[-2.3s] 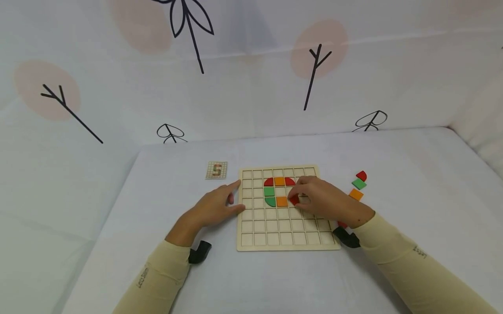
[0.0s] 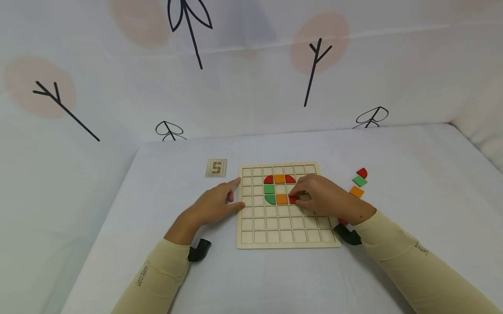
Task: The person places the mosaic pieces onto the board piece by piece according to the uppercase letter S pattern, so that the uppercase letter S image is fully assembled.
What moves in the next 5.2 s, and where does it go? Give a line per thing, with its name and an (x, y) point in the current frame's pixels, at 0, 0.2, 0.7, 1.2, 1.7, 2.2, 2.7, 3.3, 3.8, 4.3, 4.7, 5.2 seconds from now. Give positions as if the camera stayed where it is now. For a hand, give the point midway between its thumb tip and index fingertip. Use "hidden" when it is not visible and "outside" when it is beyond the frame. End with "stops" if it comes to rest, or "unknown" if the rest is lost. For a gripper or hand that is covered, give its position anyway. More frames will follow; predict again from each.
right hand: (301, 202) (300, 202) (300, 203) (299, 202) (316, 189) (353, 177) (365, 180) (366, 184) (365, 185) (364, 186) (363, 185) (355, 180)

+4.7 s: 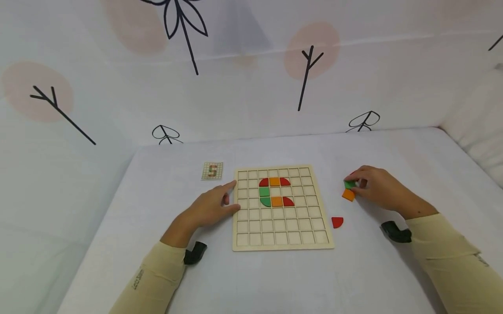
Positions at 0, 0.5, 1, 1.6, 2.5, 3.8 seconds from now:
green square tile: (350, 184) (343, 180) (314, 177) (292, 196) (292, 212) (290, 212)
right hand: (356, 188) (348, 183) (321, 182) (299, 201) (297, 216) (297, 216)

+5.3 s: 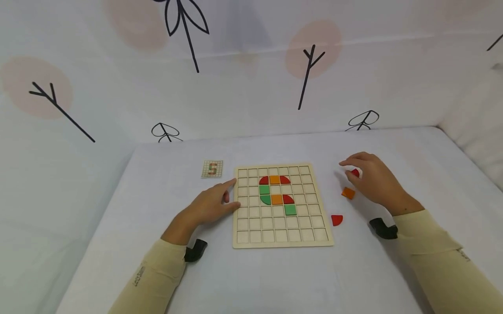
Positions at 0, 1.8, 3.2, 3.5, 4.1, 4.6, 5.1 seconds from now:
red quarter-circle tile: (355, 174) (353, 178) (332, 173) (322, 180) (306, 195) (298, 207) (294, 218)
right hand: (352, 172) (359, 182) (339, 177) (328, 183) (313, 198) (303, 211) (299, 222)

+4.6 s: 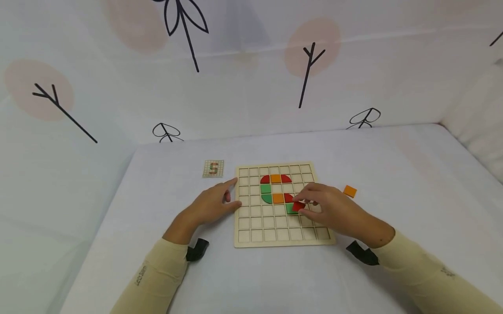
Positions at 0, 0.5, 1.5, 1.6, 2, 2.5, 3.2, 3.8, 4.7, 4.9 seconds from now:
red quarter-circle tile: (299, 206) (295, 216) (294, 221) stops
right hand: (304, 210) (300, 220) (301, 224) (301, 224) (299, 224) (299, 224) (305, 213) (347, 177) (357, 193) (357, 193)

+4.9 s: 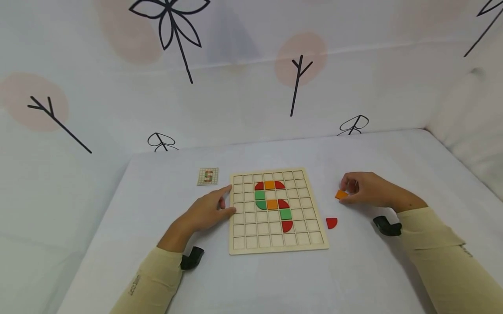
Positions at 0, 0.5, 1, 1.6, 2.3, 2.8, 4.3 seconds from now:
orange square tile: (341, 194) (341, 194) (328, 193) (297, 192) (272, 208) (273, 221) (275, 226)
right hand: (349, 198) (349, 198) (335, 198) (304, 197) (278, 211) (279, 226) (282, 232)

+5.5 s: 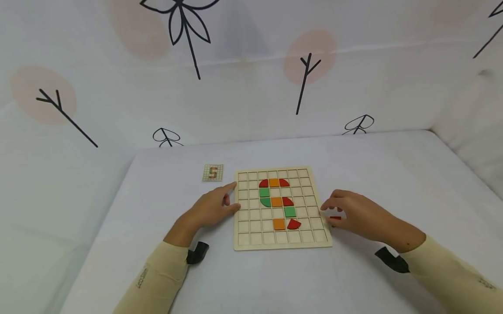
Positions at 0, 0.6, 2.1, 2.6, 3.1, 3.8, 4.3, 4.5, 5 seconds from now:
red quarter-circle tile: (336, 219) (336, 221) (297, 230) (293, 226) (288, 222) (265, 217) (264, 223) stops
right hand: (332, 220) (342, 227) (300, 236) (299, 231) (292, 226) (268, 223) (265, 229) stops

